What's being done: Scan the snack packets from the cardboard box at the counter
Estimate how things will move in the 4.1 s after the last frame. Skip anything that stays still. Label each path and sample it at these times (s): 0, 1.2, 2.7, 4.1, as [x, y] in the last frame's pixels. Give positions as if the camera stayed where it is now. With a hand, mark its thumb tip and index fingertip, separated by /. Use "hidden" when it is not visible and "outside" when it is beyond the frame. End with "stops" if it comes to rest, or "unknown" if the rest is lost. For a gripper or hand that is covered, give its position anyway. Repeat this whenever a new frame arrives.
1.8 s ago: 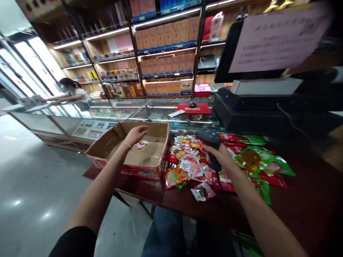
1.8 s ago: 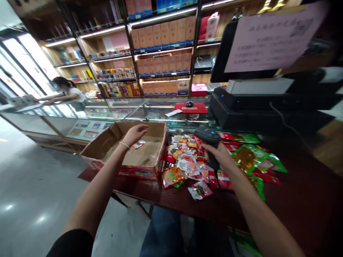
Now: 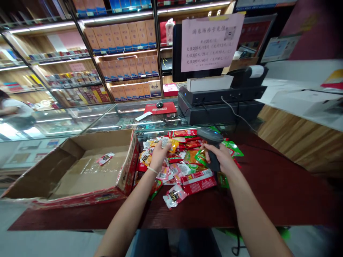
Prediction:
black handheld barcode scanner: [211, 140] [180, 145] [225, 170] [182, 152]
small yellow and white snack packet: [170, 145] [149, 130] [89, 166] [89, 166]
long red snack packet: [198, 181] [198, 181] [201, 178] [167, 148]
left hand: [172, 145]/[171, 144] [137, 134]/[138, 133] [196, 184]/[197, 172] [161, 153]/[162, 147]
right hand: [204, 145]/[203, 147] [174, 153]/[176, 156] [219, 177]/[220, 179] [178, 162]/[182, 161]

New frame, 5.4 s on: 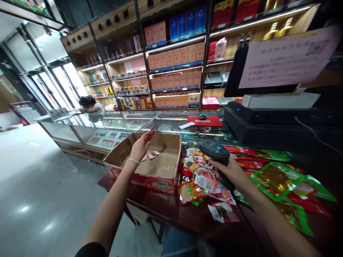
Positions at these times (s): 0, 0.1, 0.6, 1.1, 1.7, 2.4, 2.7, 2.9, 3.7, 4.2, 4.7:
black handheld barcode scanner: [216, 153] [212, 153] [232, 152] [281, 158] [290, 163] [259, 167] [245, 172] [245, 173] [255, 163] [217, 152] [218, 151]
long red snack packet: [150, 134] [146, 143] [142, 153] stops
long red snack packet: [240, 151] [240, 151] [240, 151] [240, 151] [244, 150] [212, 152] [207, 151] [207, 151] [211, 144] [158, 131] [153, 161]
left hand: [150, 143]/[150, 134] [147, 143]/[147, 135] [172, 145]/[175, 141] [233, 154]/[235, 149] [237, 153]/[240, 151] [219, 161]/[214, 154] [215, 158]/[209, 153] [215, 159]/[209, 154] [219, 153]/[214, 147] [154, 141]/[155, 132] [163, 143]/[166, 139]
right hand: [209, 161]/[211, 162] [206, 160]/[209, 162] [226, 158]/[228, 163] [272, 162]/[272, 166] [281, 166]/[277, 167] [252, 171]/[254, 175] [241, 179]/[243, 179] [240, 181]/[241, 180] [248, 169]/[248, 174] [211, 160]/[213, 163] [213, 159]/[214, 162]

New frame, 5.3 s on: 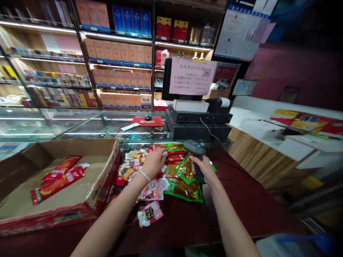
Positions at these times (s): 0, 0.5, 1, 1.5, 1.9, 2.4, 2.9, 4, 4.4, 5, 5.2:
black handheld barcode scanner: [195, 151] [207, 153] [208, 155] [181, 163] [180, 164] [181, 163] [174, 170] [141, 160] [141, 158] [192, 154] [201, 152]
green-edged clear snack packet: [176, 148] [184, 146] [163, 144] [146, 153] [142, 158] [150, 159] [141, 154] [75, 147] [37, 177] stops
left hand: [166, 155]/[168, 150] [181, 152]/[184, 147] [164, 150]/[163, 149] [145, 157]/[147, 154] [139, 154]/[146, 157] [146, 160]/[151, 157] [142, 154]/[144, 152] [47, 164]/[52, 149] [64, 161]/[70, 154] [157, 154]/[160, 148] [173, 154]/[175, 149]
right hand: [190, 156]/[189, 159] [201, 155]/[200, 157] [201, 158]/[198, 158] [177, 170]/[176, 170] [176, 171]/[176, 171] [175, 170]/[176, 171] [170, 182]/[173, 181] [133, 170]/[136, 171] [134, 168]/[138, 169] [186, 159]/[186, 163] [195, 156]/[194, 161]

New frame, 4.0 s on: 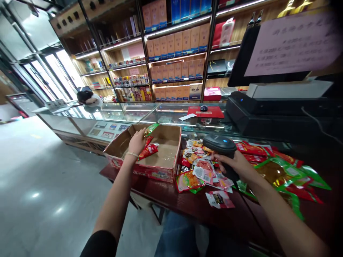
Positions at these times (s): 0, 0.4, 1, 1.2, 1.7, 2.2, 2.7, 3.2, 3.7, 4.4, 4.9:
black handheld barcode scanner: [221, 148] [221, 147] [294, 154] [312, 155] [318, 160] [299, 161] [259, 164] [273, 159] [239, 148] [219, 152] [264, 190]
green-edged clear snack packet: [151, 130] [134, 146] stops
red snack packet with white stripe: hidden hidden [260, 149] [260, 149] [259, 149] [229, 149] [227, 154] [229, 153] [175, 130] [152, 154] [152, 154]
left hand: [146, 139]/[147, 129] [155, 139]/[156, 134] [235, 146]/[236, 141] [252, 150]/[254, 145] [251, 151]/[254, 150] [233, 150]/[231, 152] [231, 160]/[226, 162] [233, 155]/[229, 158] [172, 137]/[173, 134] [161, 145]/[162, 139] [221, 195]/[222, 187]
right hand: [215, 156]/[214, 157] [215, 154]/[216, 156] [283, 159]/[280, 164] [298, 159]/[293, 164] [306, 162]/[298, 168] [287, 164]/[281, 169] [254, 172]/[255, 176] [265, 164]/[262, 168] [231, 157]/[230, 160] [213, 161]/[214, 163] [255, 197]/[254, 203]

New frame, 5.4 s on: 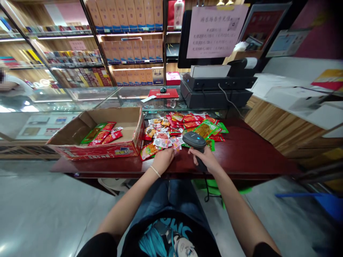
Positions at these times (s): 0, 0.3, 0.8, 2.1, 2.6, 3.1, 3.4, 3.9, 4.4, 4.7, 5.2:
black handheld barcode scanner: [195, 142] [194, 145] [188, 145] [176, 118] [204, 114] [198, 114] [196, 116] [190, 121] [178, 135] [179, 136] [185, 118]
pink and white snack packet with black label: [174, 149] [170, 147] [167, 142] [98, 131] stops
red and orange snack pouch: hidden hidden hidden hidden hidden [181, 119] [171, 118] [153, 131] [162, 130] [163, 129] [154, 124]
left hand: [174, 153]/[174, 153] [168, 145]/[171, 146] [165, 142]/[166, 140] [121, 117]/[125, 115] [178, 119]/[181, 115] [179, 123]/[182, 120] [164, 119]/[165, 122] [157, 121]/[163, 121] [159, 119]/[165, 120] [163, 120]/[168, 122] [149, 109]/[152, 109]
right hand: [190, 150]/[190, 154] [189, 152]/[190, 156] [183, 153]/[186, 155] [170, 123]/[173, 126] [198, 119]/[199, 123] [193, 118]/[193, 122] [192, 120]/[191, 125] [186, 126]/[186, 129] [179, 143]/[177, 140] [180, 143]/[177, 140] [181, 125]/[182, 128]

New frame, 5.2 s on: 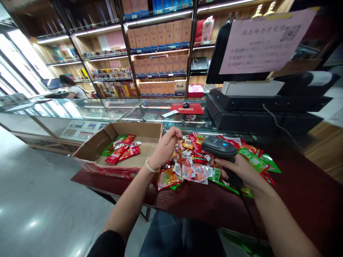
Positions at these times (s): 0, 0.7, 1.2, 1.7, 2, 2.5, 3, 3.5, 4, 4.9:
black handheld barcode scanner: [220, 150] [214, 145] [236, 144] [238, 147] [231, 148] [209, 156] [211, 155] [215, 154] [214, 152] [240, 148]
red and orange snack pouch: [179, 154] [149, 150] [149, 150] [149, 150] [149, 150] [149, 150] [149, 150] [149, 150] [149, 150] hidden
red and orange snack pouch: [199, 140] [199, 140] [199, 140] [200, 140] [185, 131] [180, 135] [182, 136] [154, 125] [144, 152] [144, 152]
left hand: [175, 135]/[179, 136] [156, 137]/[160, 132] [203, 142]/[201, 137] [200, 138]/[196, 137] [186, 135]/[183, 133] [182, 139]/[177, 135] [184, 139]/[180, 137] [150, 127]/[149, 121] [148, 135]/[150, 130] [206, 143]/[198, 140]
right hand: [214, 159]/[214, 162] [208, 153]/[208, 157] [230, 148]/[229, 152] [232, 151]/[230, 152] [225, 154]/[223, 158] [204, 166]/[206, 164] [207, 164]/[210, 165] [210, 160]/[211, 165] [208, 158]/[209, 162] [232, 151]/[231, 156]

